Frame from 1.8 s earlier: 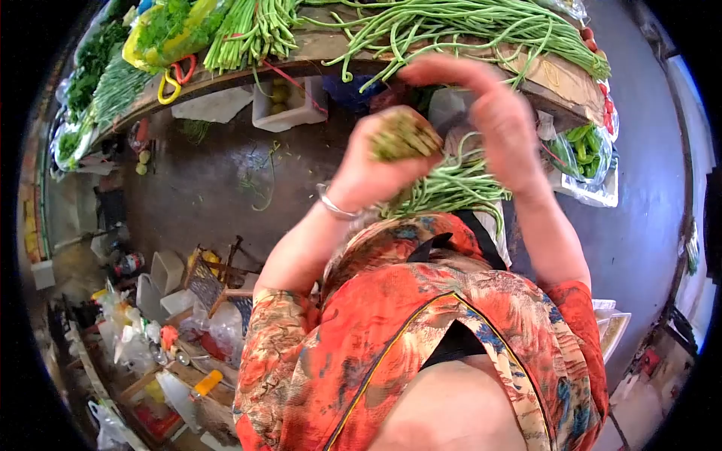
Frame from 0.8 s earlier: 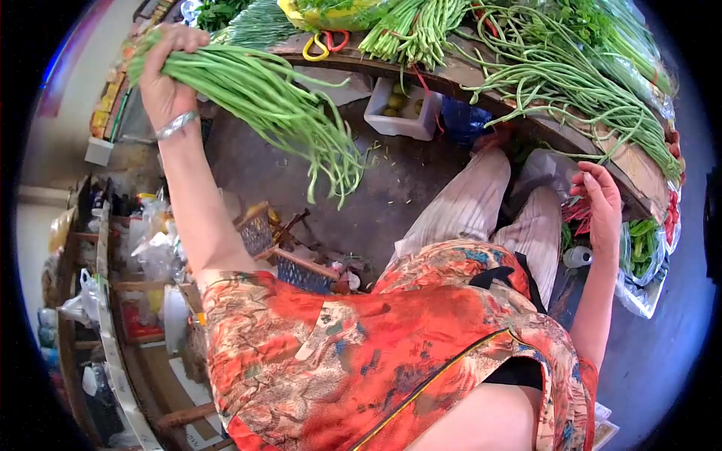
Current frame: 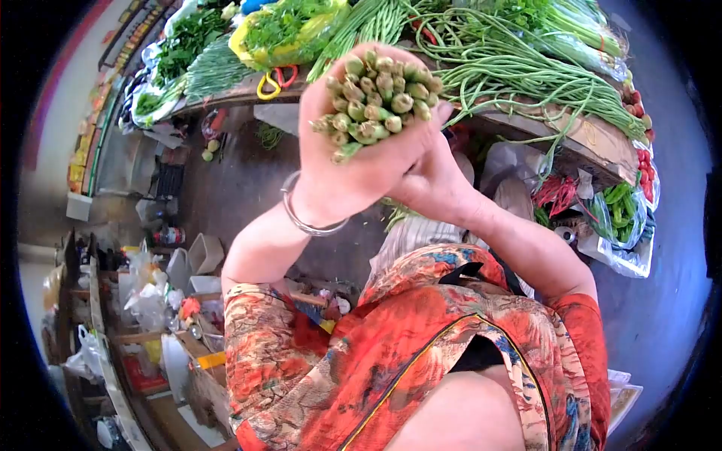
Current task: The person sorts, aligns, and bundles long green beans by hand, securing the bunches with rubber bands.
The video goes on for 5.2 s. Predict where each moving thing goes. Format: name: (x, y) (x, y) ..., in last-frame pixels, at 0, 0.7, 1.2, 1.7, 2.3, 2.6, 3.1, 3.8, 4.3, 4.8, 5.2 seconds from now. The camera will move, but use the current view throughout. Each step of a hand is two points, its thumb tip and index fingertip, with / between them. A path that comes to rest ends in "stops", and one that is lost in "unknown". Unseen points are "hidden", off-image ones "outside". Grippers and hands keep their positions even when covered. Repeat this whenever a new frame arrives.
bunch of long green beans: (378, 113) (425, 140) (485, 157) (529, 198) (513, 186) (511, 170) (508, 167) (527, 223) (556, 262) (509, 240) (528, 235)
thin yellow rubber band: hidden hidden hidden (596, 131) (596, 131) (599, 134) (553, 154) (568, 246) (587, 277) (583, 255) (570, 262)
left hand: (434, 120)/(420, 79) (472, 181)/(454, 95) (508, 187)/(508, 158) (533, 252)/(540, 213) (537, 218)/(539, 192) (534, 197)/(537, 174) (527, 187)/(539, 151) (541, 257)/(552, 243) (555, 294)/(573, 268) (539, 296)/(557, 289) (560, 276)/(570, 266)
right hand: (362, 181)/(364, 116) (411, 180)/(407, 152) (500, 215)/(522, 100) (527, 192)/(527, 181) (595, 142)/(599, 139) (597, 139)/(600, 141) (565, 170)/(558, 172) (572, 260)/(560, 243) (565, 289)/(584, 233) (570, 270)/(576, 238) (572, 276)/(567, 262)

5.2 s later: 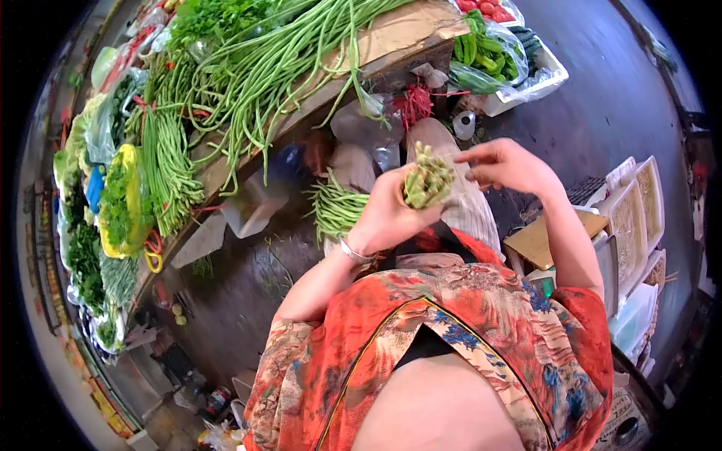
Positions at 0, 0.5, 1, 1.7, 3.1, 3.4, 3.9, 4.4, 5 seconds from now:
bunch of long green beans: (378, 205) (372, 199) (364, 204) (375, 207) (382, 213) (381, 212) (375, 189) (367, 182) (366, 197)
thin yellow rubber band: (457, 169) (444, 182) (447, 172) (452, 149) (459, 190) (453, 189) (408, 171) hidden hidden
left hand: (445, 204)/(448, 184) (441, 173)/(440, 154) (432, 166)/(425, 151) (440, 173)/(432, 152) (453, 214)/(450, 194) (453, 212)/(446, 186) (436, 182)/(425, 148) (419, 189)/(407, 156) (416, 196)/(408, 180)
right hand: (473, 176)/(459, 166) (473, 255)/(442, 253) (439, 162)/(438, 134) (429, 162)/(437, 127) (455, 177)/(458, 183) (449, 167)/(449, 173) (438, 174)/(423, 159) (374, 213)/(359, 193) (382, 229)/(373, 211)

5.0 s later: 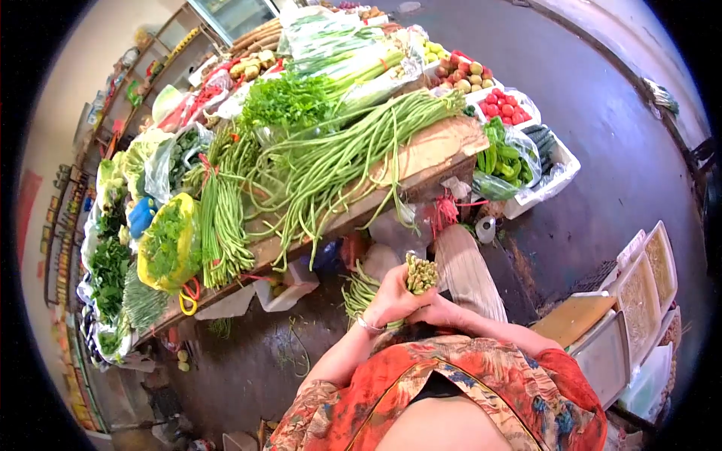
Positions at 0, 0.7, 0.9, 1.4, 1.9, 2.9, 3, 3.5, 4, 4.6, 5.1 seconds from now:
bunch of long green beans: (395, 291) (392, 279) (371, 284) (197, 341) (186, 257) (227, 216) stops
thin yellow rubber band: hidden (399, 260) (373, 257) (106, 319) hidden hidden hidden hidden hidden hidden hidden
loose bunch of long green beans: hidden hidden hidden hidden hidden (363, 133) (363, 133) (377, 128) (375, 126) (370, 127) (366, 130)
left hand: (436, 292)/(431, 279) (408, 306)/(383, 258) (382, 290)/(371, 270) (169, 321)/(162, 308) (178, 201)/(149, 192) (377, 125)/(355, 102) (394, 119)/(367, 97) (402, 117)/(378, 107) (395, 112)/(374, 99) (390, 110)/(380, 98) (399, 122)/(393, 106)
right hand: (406, 318)/(400, 303) (386, 297)/(380, 267) (374, 303)/(372, 256) (420, 287)/(415, 283) (424, 282)/(419, 277) (429, 138)/(435, 140) stops

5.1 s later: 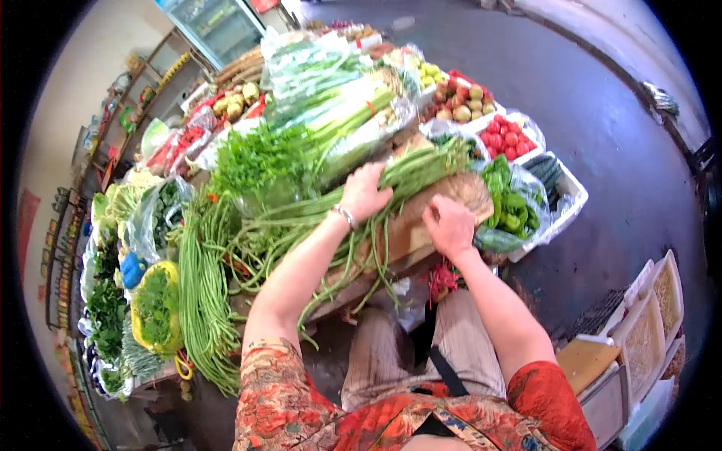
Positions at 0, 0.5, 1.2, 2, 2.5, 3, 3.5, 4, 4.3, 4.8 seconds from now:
loose bunch of long green beans: (350, 201) (359, 198) (357, 195) (242, 230) (125, 320) (310, 397) (435, 384) (454, 378) (464, 369) (465, 363)
banded bunch of long green beans: (395, 186) (395, 186) (395, 186) (395, 186) (395, 186) (395, 186) (395, 186) (395, 186) (328, 194) (357, 194)
left hand: (389, 189)/(381, 166) (398, 194)/(389, 171) (379, 168)/(374, 155) (224, 156)/(219, 148) unknown
right hand: (428, 208)/(435, 210) (430, 208)/(436, 210) (430, 209)/(436, 210) (427, 208)/(435, 211) (436, 215)/(435, 212) (391, 407)/(363, 320) (435, 387)/(416, 363) (488, 335)/(487, 330) (497, 334)/(499, 331) (496, 330)/(498, 326)

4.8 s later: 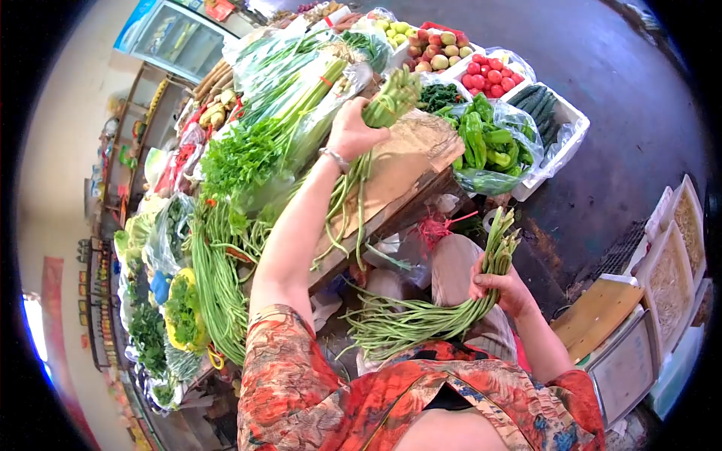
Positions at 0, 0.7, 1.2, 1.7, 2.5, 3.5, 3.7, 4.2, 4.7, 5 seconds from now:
loose bunch of long green beans: (451, 317) (351, 273) (343, 271) (356, 269) (375, 275) (384, 276) (381, 270) (425, 262) (432, 196) (513, 100)
banded bunch of long green beans: (350, 163) (329, 208) (340, 217) (350, 225) (356, 238) (355, 236) (330, 233) (200, 232) (170, 232) (169, 224)
left hand: (385, 131)/(369, 108) (278, 249)/(278, 201) (291, 255)/(298, 215) (306, 266)/(309, 215) (330, 269)/(330, 222) (348, 253)/(340, 206) (319, 224)/(304, 191) (107, 208)/(104, 205) (59, 251)/(62, 239) (46, 282)/(49, 270)
right hand: (477, 279)/(482, 273) (317, 246)/(315, 208) (305, 255)/(302, 220) (331, 252)/(321, 221) (351, 271)/(344, 232) (369, 286)/(354, 252) (380, 288)/(367, 259) (428, 236)/(423, 229) (481, 106)/(461, 92) unknown

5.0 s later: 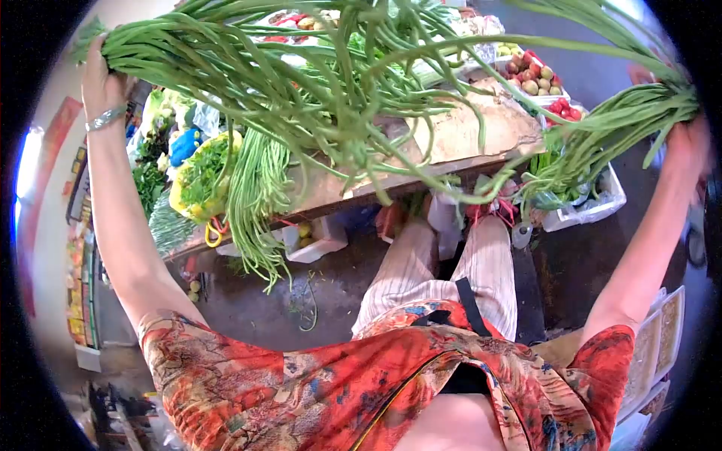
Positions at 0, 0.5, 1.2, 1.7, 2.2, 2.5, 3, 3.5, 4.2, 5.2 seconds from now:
loose bunch of long green beans: (620, 118) (676, 143) hidden (689, 211) (693, 202) (675, 215) (689, 230) (697, 254) (630, 267) (595, 218)
banded bunch of long green beans: (248, 79) (246, 116) (221, 94) (259, 122) (252, 113) (316, 125) (374, 231) (259, 181) (186, 107) (420, 106)
left hand: (107, 33)/(117, 27) (115, 21)/(131, 13) (143, 8)/outside (131, 41)/(144, 31) (150, 17)/(160, 12) (226, 5)/(232, 5) (368, 187)/(363, 158) (176, 137)/(184, 119) outside (547, 155)/(545, 114)

